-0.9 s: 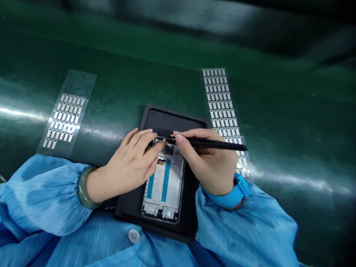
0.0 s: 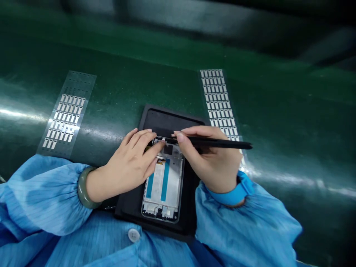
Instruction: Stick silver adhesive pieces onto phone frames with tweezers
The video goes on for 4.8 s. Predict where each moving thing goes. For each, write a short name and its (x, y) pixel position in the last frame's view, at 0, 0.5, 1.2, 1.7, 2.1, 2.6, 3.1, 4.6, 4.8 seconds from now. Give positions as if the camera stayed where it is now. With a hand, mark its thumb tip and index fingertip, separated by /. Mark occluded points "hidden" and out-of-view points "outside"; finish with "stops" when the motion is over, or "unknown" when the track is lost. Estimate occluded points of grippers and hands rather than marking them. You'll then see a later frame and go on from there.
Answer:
black tweezers: (209, 142) (201, 143) (209, 148) (211, 138) (194, 139) (172, 146) (172, 147) (188, 147) (198, 141)
black tray: (164, 172) (164, 172) (165, 176) (173, 186) (161, 34) hidden hidden hidden hidden
phone frame with blue strips: (163, 179) (163, 179) (165, 182) (169, 172) (170, 26) hidden hidden hidden hidden
left hand: (156, 157)/(164, 141) (156, 157)/(164, 141) (153, 155)/(157, 137) (164, 209)/(183, 197) (147, 87)/(142, 81) (151, 78)/(145, 65) (148, 75)/(143, 63) unknown
right hand: (179, 136)/(181, 132) (175, 137)/(174, 135) (196, 143)/(205, 145) (207, 133)/(205, 135) (195, 135)/(191, 136) (171, 145)/(171, 143) (171, 146)/(170, 144) (185, 145)/(177, 144) (200, 138)/(194, 135)

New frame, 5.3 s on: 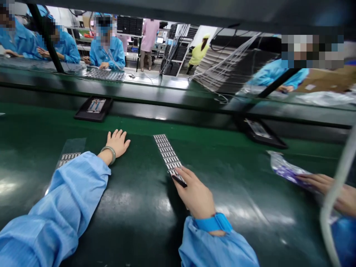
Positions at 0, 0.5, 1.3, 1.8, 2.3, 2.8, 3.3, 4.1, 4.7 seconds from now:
black tweezers: (179, 180) (229, 184) (234, 227) (233, 225) (245, 228) (235, 224) (272, 242) (249, 222) (219, 202)
long sheet of silver adhesive pieces: (171, 161) (195, 174) (191, 175) (180, 174) stops
small silver adhesive piece: hidden hidden hidden hidden hidden hidden hidden (214, 213) (190, 195)
left hand: (129, 140)/(126, 133) (128, 140)/(125, 132) (207, 247)/(212, 225) (212, 245)/(214, 220) (214, 245)/(217, 221) (212, 244)/(216, 219) (214, 245)/(216, 221) (213, 244)/(215, 221) (191, 194)/(189, 195)
right hand: (175, 177)/(175, 168) (218, 174)/(209, 172) (222, 221)/(222, 219) (222, 218)/(220, 218) (223, 215)/(226, 218) (223, 219)/(221, 218) (260, 223)/(247, 219) (239, 205)/(234, 211) (220, 189)/(208, 192)

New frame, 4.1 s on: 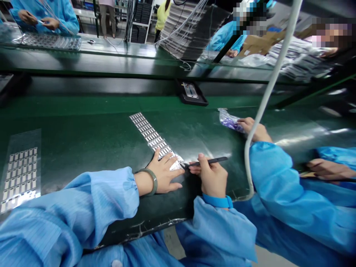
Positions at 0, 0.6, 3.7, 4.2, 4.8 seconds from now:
black tweezers: (206, 162) (185, 155) (117, 156) (88, 256) (121, 134)
black tray: (191, 93) (191, 93) (112, 126) (85, 181) (94, 194)
phone frame with blue strips: (190, 90) (190, 90) (109, 123) (87, 173) (95, 184)
long sheet of silver adhesive pieces: (156, 140) (144, 135) stops
small silver adhesive piece: (182, 165) (162, 157) hidden hidden (99, 141)
left hand: (182, 186)/(184, 170) (162, 156)/(162, 157) (70, 160)/(60, 148) (87, 174)/(89, 158) (81, 208)/(93, 185)
right hand: (199, 153)/(197, 158) (184, 145)/(176, 150) (124, 147)/(111, 153) (82, 230)/(69, 223) (112, 131)/(114, 134)

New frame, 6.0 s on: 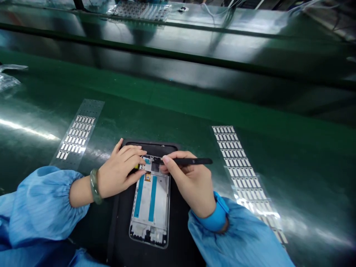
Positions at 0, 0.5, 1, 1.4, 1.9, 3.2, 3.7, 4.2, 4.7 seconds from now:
black tweezers: (185, 161) (183, 161) (183, 161) (182, 162) (199, 164) (182, 151) (186, 155) (181, 154) (181, 155)
left hand: (144, 170)/(145, 166) (144, 170)/(145, 167) (143, 171)/(148, 164) (143, 170)/(151, 163) stops
right hand: (163, 157)/(167, 158) (163, 157)/(166, 159) (162, 157)/(165, 159) (162, 158)/(164, 159) (169, 154)/(171, 152) (161, 150)/(163, 151) (163, 153)/(165, 152) (160, 153)/(162, 152) (161, 153)/(162, 152)

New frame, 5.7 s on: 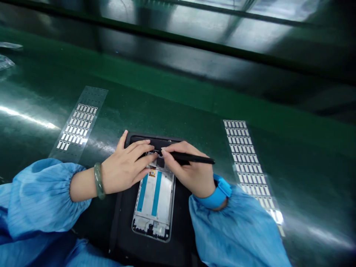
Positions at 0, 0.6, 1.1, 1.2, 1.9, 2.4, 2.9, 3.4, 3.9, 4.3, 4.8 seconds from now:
black tweezers: (186, 156) (190, 158) (188, 158) (186, 158) (193, 154) (190, 157) (185, 154) (190, 154) (193, 158) (190, 158) (189, 160)
right hand: (164, 151)/(163, 152) (167, 153)/(168, 149) (166, 153)/(166, 150) (165, 153)/(165, 150) (168, 150)/(170, 148) (167, 152)/(168, 148) (167, 150)/(166, 148) (167, 150)/(170, 148) (168, 152)/(171, 150) (165, 152)/(166, 150) (165, 152)/(166, 151)

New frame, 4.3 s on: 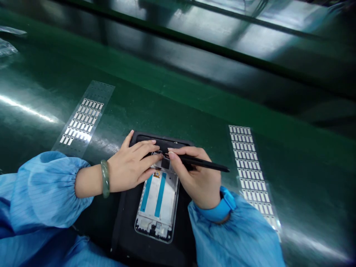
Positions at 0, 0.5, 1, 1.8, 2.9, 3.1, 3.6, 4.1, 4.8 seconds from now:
black tweezers: (197, 162) (196, 163) (195, 164) (196, 160) (199, 161) (199, 161) (191, 163) stops
left hand: (154, 167)/(163, 156) (154, 166)/(162, 157) (154, 167)/(162, 157) (154, 167)/(162, 157) (153, 167)/(162, 156) (154, 165)/(162, 151) (150, 156)/(152, 153) stops
right hand: (172, 154)/(173, 151) (171, 154)/(172, 152) (170, 156)/(170, 154) (172, 152)/(173, 150) (175, 153)/(176, 150) (176, 153)/(178, 150) (168, 160)/(170, 153) stops

